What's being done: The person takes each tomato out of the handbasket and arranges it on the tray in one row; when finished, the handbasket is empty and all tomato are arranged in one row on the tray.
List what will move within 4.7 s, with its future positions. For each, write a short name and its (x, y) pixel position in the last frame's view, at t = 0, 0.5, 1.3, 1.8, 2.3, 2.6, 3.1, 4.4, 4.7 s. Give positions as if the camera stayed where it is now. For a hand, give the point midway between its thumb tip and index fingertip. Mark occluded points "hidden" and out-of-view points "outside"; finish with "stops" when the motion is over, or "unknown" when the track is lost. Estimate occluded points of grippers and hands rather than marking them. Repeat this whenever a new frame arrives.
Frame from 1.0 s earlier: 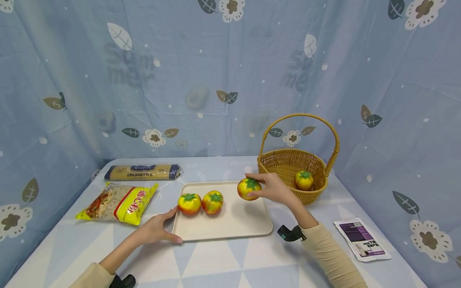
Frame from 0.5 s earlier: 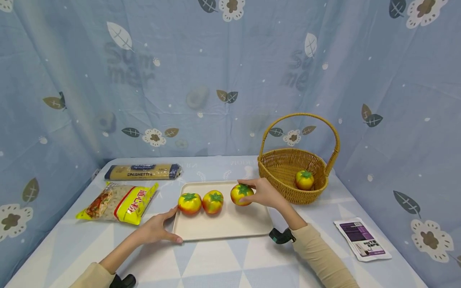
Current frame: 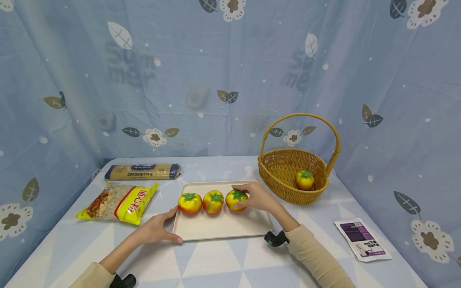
right hand: (231, 197) (229, 198) (231, 195) (236, 191) (247, 187) (253, 185) (265, 181) (289, 174) (295, 173)

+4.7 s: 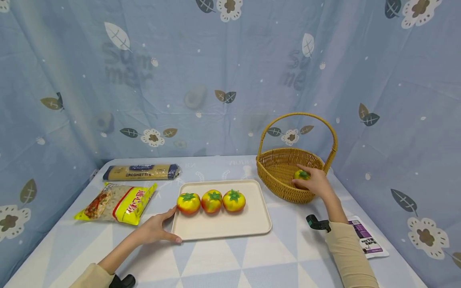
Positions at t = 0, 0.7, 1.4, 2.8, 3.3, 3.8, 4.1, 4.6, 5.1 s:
yellow-red tomato with green top: (303, 178) (302, 178) (302, 177) (290, 167) (281, 169) (275, 174) (271, 176) (265, 186) (256, 195)
right hand: (293, 172) (300, 174) (301, 173) (291, 165) (281, 168) (273, 173) (270, 175) (263, 185) (255, 194)

